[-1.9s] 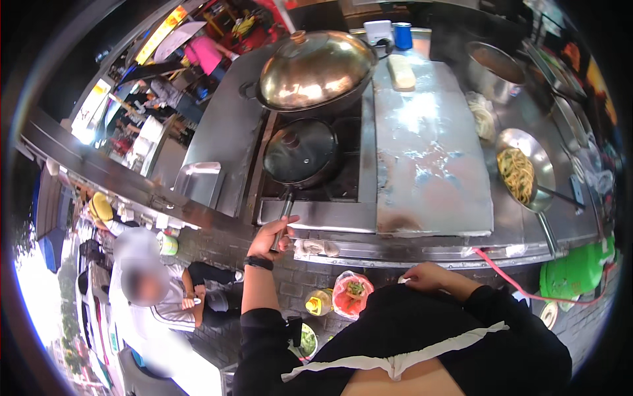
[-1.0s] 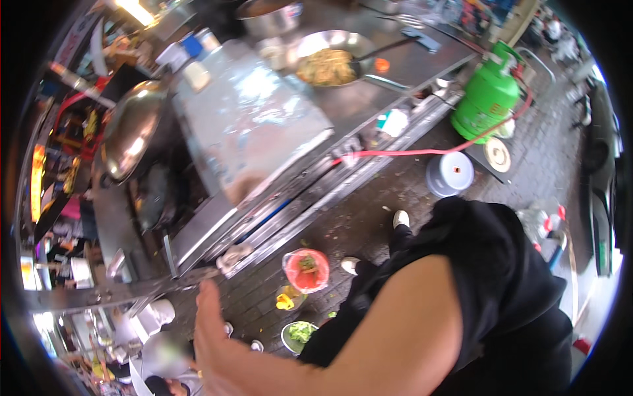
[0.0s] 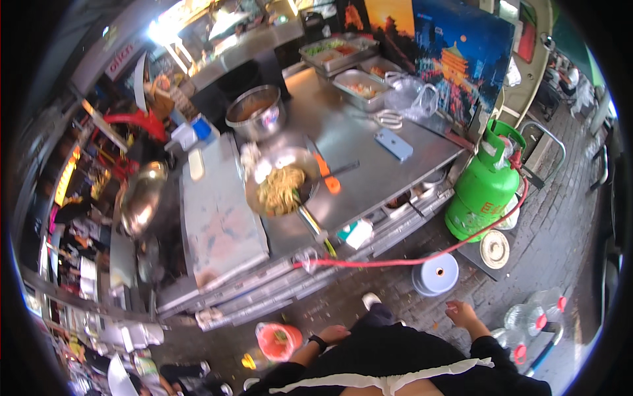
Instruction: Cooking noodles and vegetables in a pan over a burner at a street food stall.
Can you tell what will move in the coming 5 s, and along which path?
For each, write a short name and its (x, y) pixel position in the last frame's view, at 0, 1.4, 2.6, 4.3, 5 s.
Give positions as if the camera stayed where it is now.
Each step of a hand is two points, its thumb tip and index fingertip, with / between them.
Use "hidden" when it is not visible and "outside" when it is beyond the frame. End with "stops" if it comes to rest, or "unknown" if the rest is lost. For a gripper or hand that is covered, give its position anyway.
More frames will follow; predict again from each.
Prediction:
steel pan of noodles: (282, 183) (294, 170) (302, 151) stops
orange-handled knife: (323, 166) (333, 131) (339, 138) stops
steel tub of chopped scallions: (333, 44) (333, 44) (333, 44) hidden (278, 132)
left hand: (348, 334)/(345, 329) (322, 212)/(331, 211) (330, 188)/(335, 193) (248, 140)/(241, 132) (252, 138)/(255, 139)
right hand: (451, 314)/(450, 309) (339, 145)/(334, 137) (365, 40)/(366, 41) unknown

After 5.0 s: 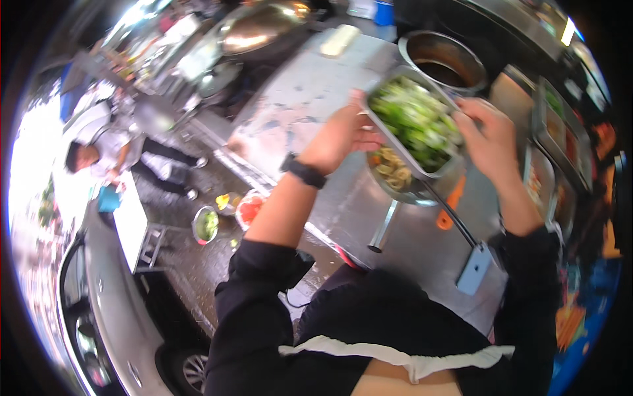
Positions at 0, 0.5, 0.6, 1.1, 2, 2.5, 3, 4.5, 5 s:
steel tub of chopped scallions: (412, 121) (350, 117) (350, 115) (383, 119) (382, 109) (378, 110) (366, 105) (578, 138) (570, 120)
pair of long dark chopsticks: (450, 213) (450, 213) (450, 213) (492, 134) (468, 126) (459, 129) (490, 187) (484, 196) (484, 196)
left hand: (366, 107)/(375, 105) (315, 100)/(333, 103) (315, 98)/(334, 101) (360, 102)/(361, 100) (365, 95)/(360, 88) (360, 97)/(353, 90) (338, 94)/(341, 91) (325, 192)/(327, 190) (313, 233)/(317, 230)
right hand: (461, 114)/(460, 109) (474, 254)/(480, 214) (451, 255)/(463, 222) (514, 131)/(507, 134) (469, 117)/(468, 123) (458, 119)/(457, 124) (498, 178)/(494, 180) (582, 144)/(582, 143) (505, 220)/(500, 196)

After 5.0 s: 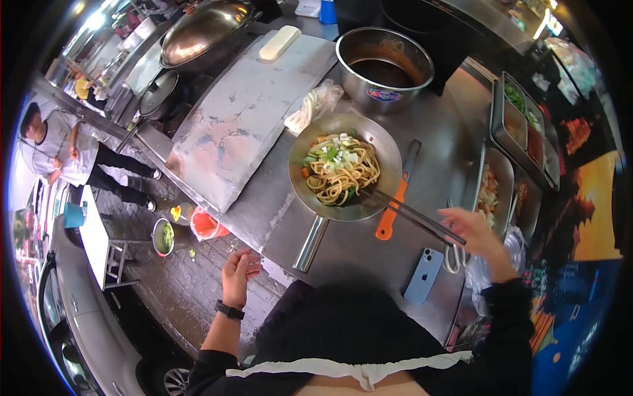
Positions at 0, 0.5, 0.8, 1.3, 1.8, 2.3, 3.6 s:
pair of long dark chopsticks: (415, 215) (412, 214) (437, 204) (430, 187) (551, 135) (543, 136) (551, 133)
left hand: (245, 258)/(250, 254) (254, 273)/(259, 267) (252, 265)/(257, 261) (257, 255)/(261, 251) (255, 255)/(255, 247) (259, 262)/(260, 257) (248, 269)/(250, 263)
right hand: (449, 237)/(444, 213) (423, 210)/(422, 207) (474, 206)/(466, 202) (446, 184)/(441, 180) (564, 141)/(562, 139) (554, 141)/(554, 140) (563, 137)/(561, 137)

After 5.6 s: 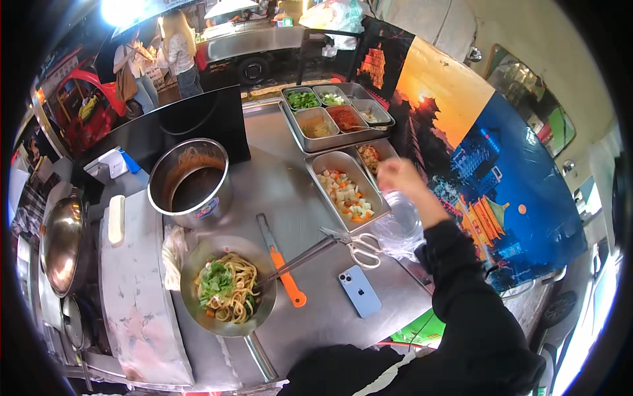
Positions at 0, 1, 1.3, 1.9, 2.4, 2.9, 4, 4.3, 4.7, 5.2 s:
small metal spoon: (374, 117) (373, 114) (376, 118) (371, 101) (221, 249) (213, 280) (353, 121) (355, 126) (357, 121) (326, 102)
left hand: outside/(246, 395) (248, 386)/(245, 382) (249, 379)/(248, 376) outside outside outside outside outside unknown
right hand: (376, 180)/(376, 176) (380, 112)/(377, 112) (384, 117)/(382, 119) (384, 102)/(381, 103) (254, 226)/(246, 228) (233, 269)/(228, 264) (359, 121)/(356, 121) (365, 124)/(362, 126) (371, 116)/(369, 116) (355, 94)/(347, 95)

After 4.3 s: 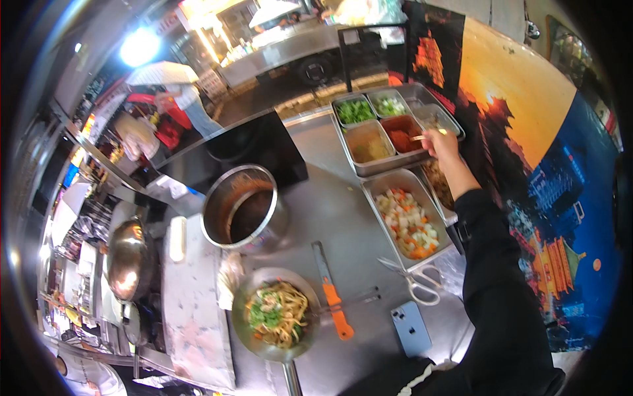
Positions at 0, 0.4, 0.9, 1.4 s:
small metal spoon: (415, 138) (419, 129) (371, 115) (271, 280)
right hand: (428, 131)/(425, 134) (433, 121)/(432, 121) (403, 106)/(393, 107) (284, 272)/(280, 272)

